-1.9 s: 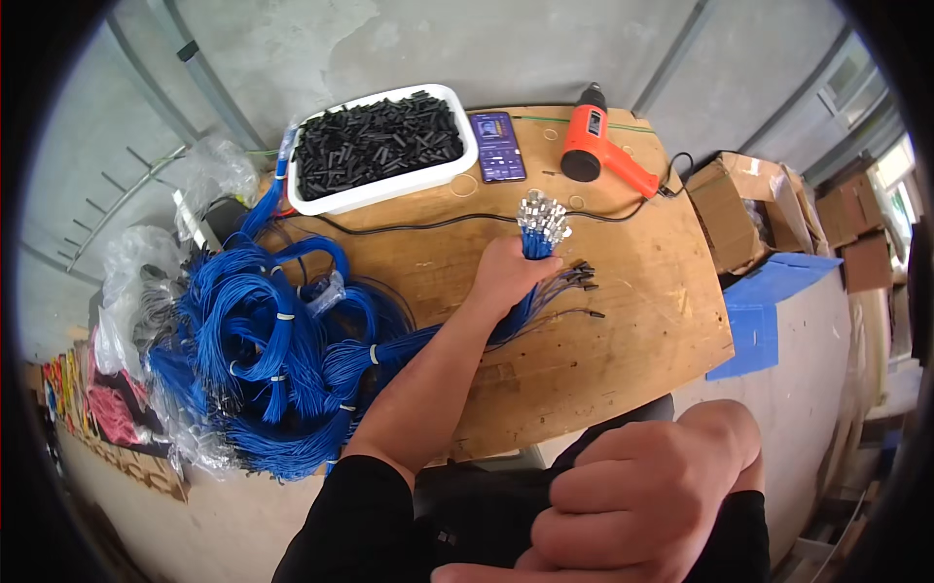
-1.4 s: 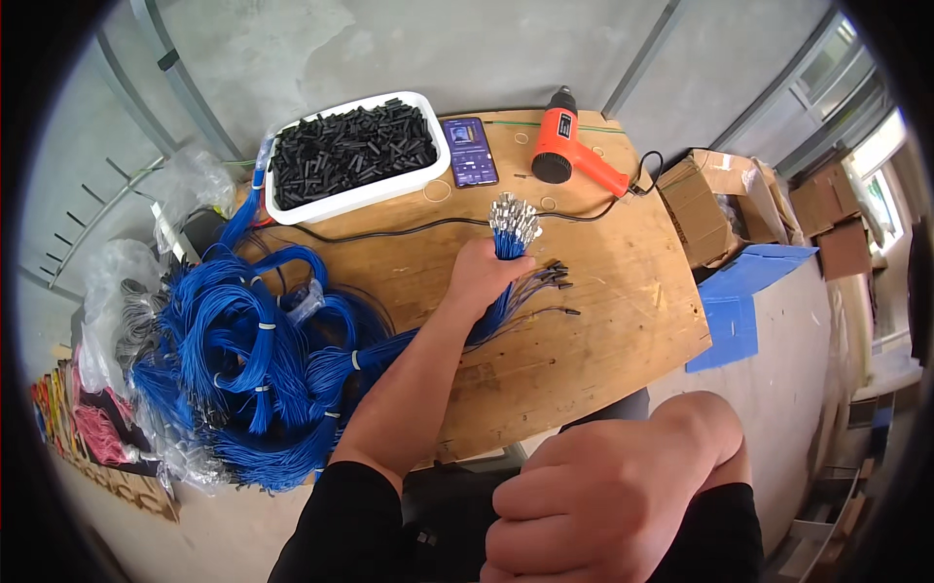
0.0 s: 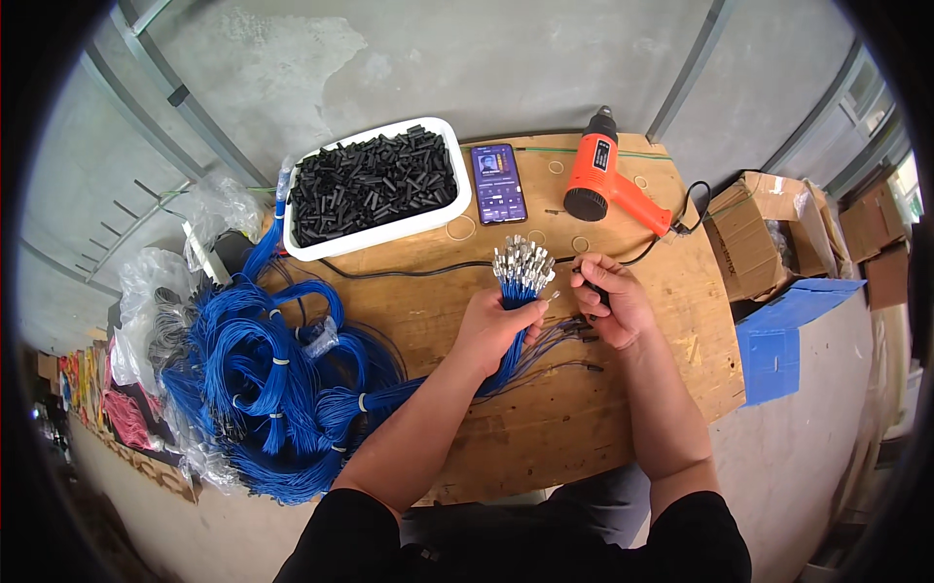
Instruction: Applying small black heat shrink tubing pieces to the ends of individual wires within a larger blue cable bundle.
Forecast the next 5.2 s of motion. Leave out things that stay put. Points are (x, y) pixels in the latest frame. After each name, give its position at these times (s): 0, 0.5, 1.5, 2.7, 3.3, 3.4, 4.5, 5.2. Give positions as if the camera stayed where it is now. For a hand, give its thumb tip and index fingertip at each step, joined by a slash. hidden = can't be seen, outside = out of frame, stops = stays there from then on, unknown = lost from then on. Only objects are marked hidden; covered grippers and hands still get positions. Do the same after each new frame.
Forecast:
handful of black heat shrink tubes: (597, 291) (596, 284) (597, 286) (598, 284) (596, 288) (596, 288) (589, 316) (599, 312)
small black heat shrink tube: (576, 270) (561, 288) (560, 293) (564, 296) (560, 299) (560, 299) (560, 310) (562, 314)
left hand: (544, 302)/(541, 309) (537, 300)/(532, 305) (542, 305)/(538, 307) (546, 312)/(542, 310) (542, 309)/(541, 313) (542, 309)/(541, 313) (551, 319)/(548, 315) (552, 324)/(547, 322)
right hand: (593, 260)/(585, 262) (572, 286)/(571, 278) (570, 288)/(566, 277) (573, 283)/(568, 281) (570, 287)/(564, 284) (569, 288)/(564, 285) (573, 290)/(567, 296) (580, 287)/(574, 294)

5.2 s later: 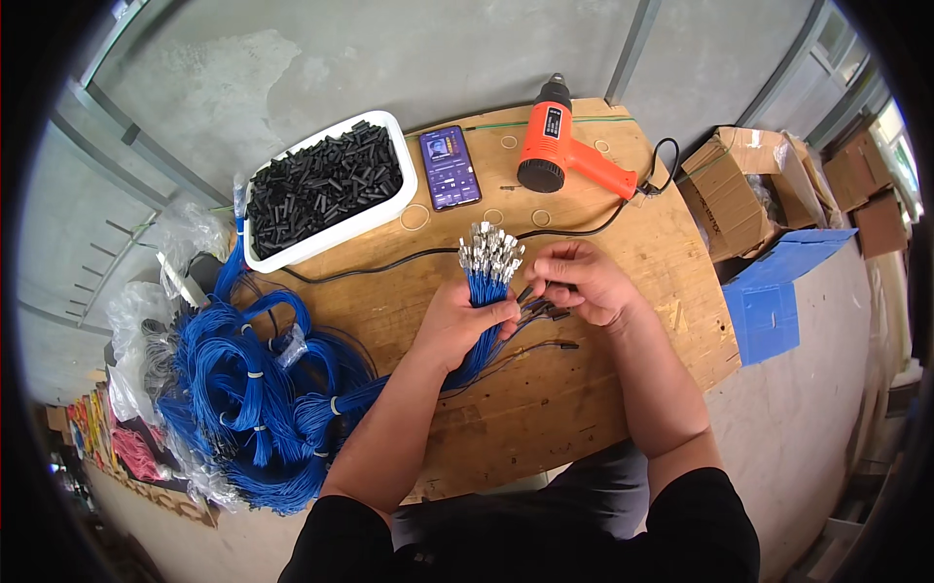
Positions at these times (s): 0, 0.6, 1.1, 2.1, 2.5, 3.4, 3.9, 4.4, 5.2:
blue wire bundle with metal terminals: (487, 289) (485, 288) (482, 281) (482, 278) (480, 278) (472, 272) (474, 272) stops
handful of black heat shrink tubes: (565, 287) (560, 272) (556, 261) (575, 256) (565, 260) (559, 251) (560, 256) (563, 259) (561, 275)
left hand: (517, 305)/(513, 303) (512, 296)/(512, 293) (510, 289)/(507, 290) (510, 286)/(507, 293) (508, 281)/(504, 291) (502, 280)/(498, 286) (503, 279)/(499, 290) (506, 284)/(502, 292) (509, 286)/(506, 293)
right hand: (540, 263)/(536, 270) (530, 264)/(533, 265) (527, 270)/(533, 270) (569, 221)/(558, 225) (556, 233)/(540, 240) (537, 258)/(534, 247) (532, 266)/(530, 255) (534, 267)/(532, 258) (545, 248)/(538, 255)

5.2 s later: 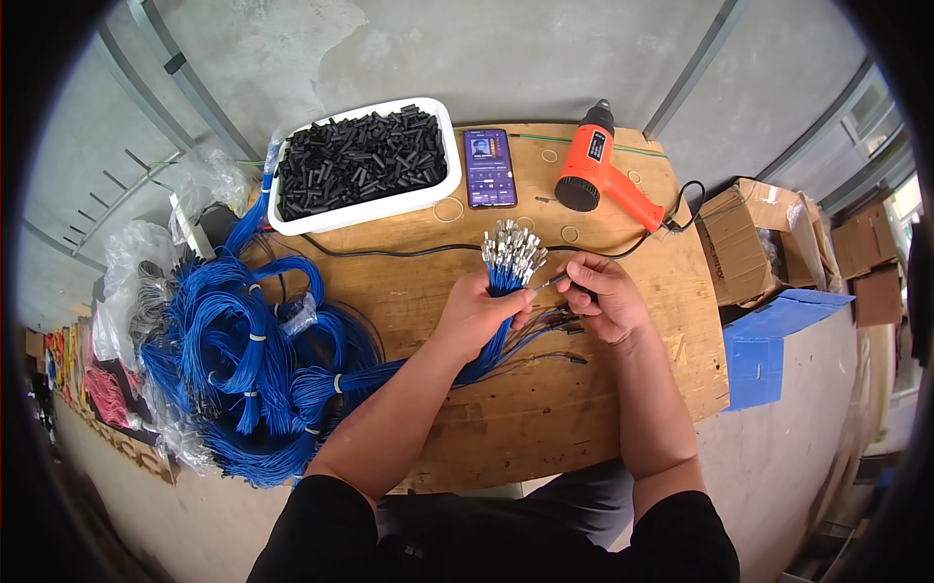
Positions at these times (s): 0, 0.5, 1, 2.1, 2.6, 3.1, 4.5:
handful of black heat shrink tubes: (584, 291) (581, 301) (594, 270) (577, 281) (588, 279) (595, 273) (580, 274)
small black heat shrink tube: (558, 278) (547, 289) (554, 298) hidden hidden hidden hidden
small black heat shrink tube: hidden hidden hidden hidden hidden (582, 255) (551, 274)
right hand: (574, 263)/(564, 268) (564, 273)/(558, 276) (571, 271)/(568, 264) (551, 288)/(550, 280) (583, 256)/(564, 253) (595, 244)/(582, 243) (557, 282)/(554, 271)

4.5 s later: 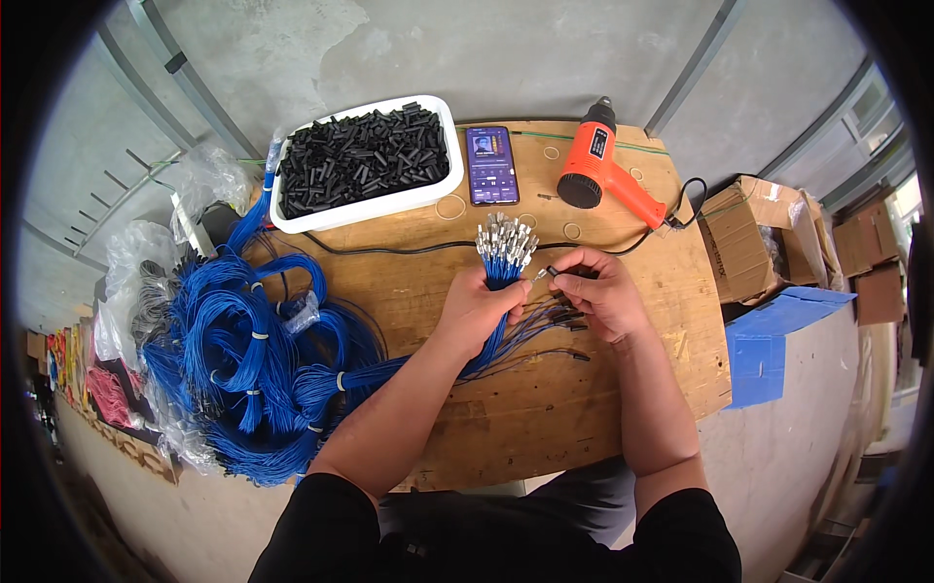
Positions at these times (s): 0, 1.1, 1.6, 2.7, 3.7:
handful of black heat shrink tubes: (582, 271) (589, 271) (590, 272) (593, 289) (590, 306)
small black heat shrink tube: (553, 271) (552, 279) (554, 283) (553, 292) hidden
left hand: (529, 284)/(524, 286) (531, 296)/(527, 296) (535, 291)/(534, 296) (539, 301)/(537, 296) (535, 291)/(532, 294)
right hand: (559, 278)/(557, 268) (563, 267)/(561, 267) (564, 270)/(561, 268) (574, 265)/(569, 268) (571, 317)/(568, 311)

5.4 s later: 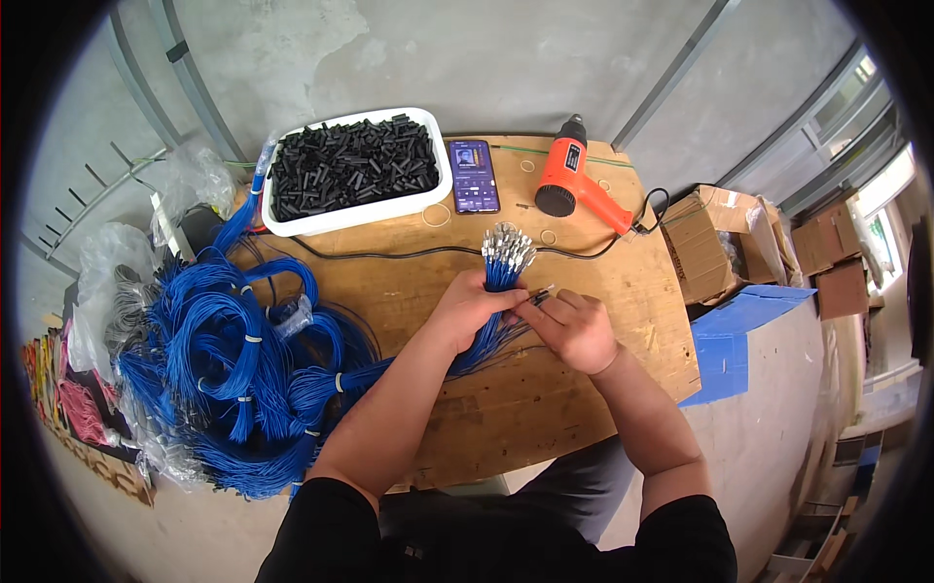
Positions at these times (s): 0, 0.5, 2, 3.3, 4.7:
handful of black heat shrink tubes: hidden (588, 297) (584, 274) (578, 279) (572, 304)
small black heat shrink tube: hidden hidden (555, 270) (544, 283) (541, 290)
right hand: (540, 325)/(527, 307) (554, 294)/(553, 278) (567, 266)/(558, 261) (554, 280)/(551, 273) (555, 277)/(546, 282)

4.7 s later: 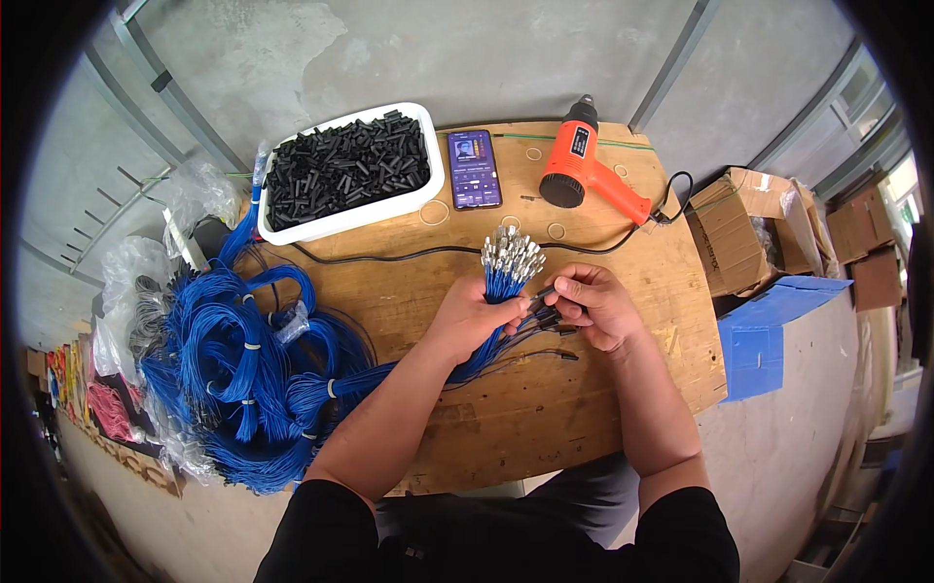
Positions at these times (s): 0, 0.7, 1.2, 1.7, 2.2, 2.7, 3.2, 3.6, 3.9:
handful of black heat shrink tubes: (579, 308) (575, 309) (588, 301) (561, 284) (563, 284) (566, 284) (568, 284) (564, 286) (574, 283)
right hand: (560, 278)/(551, 283) (557, 282)/(549, 286) (564, 273)/(556, 273) (539, 282)/(531, 277) (544, 267)/(535, 263) (533, 278)/(529, 279) (539, 285)/(540, 287) (534, 284)/(536, 292) (542, 279)/(548, 288)

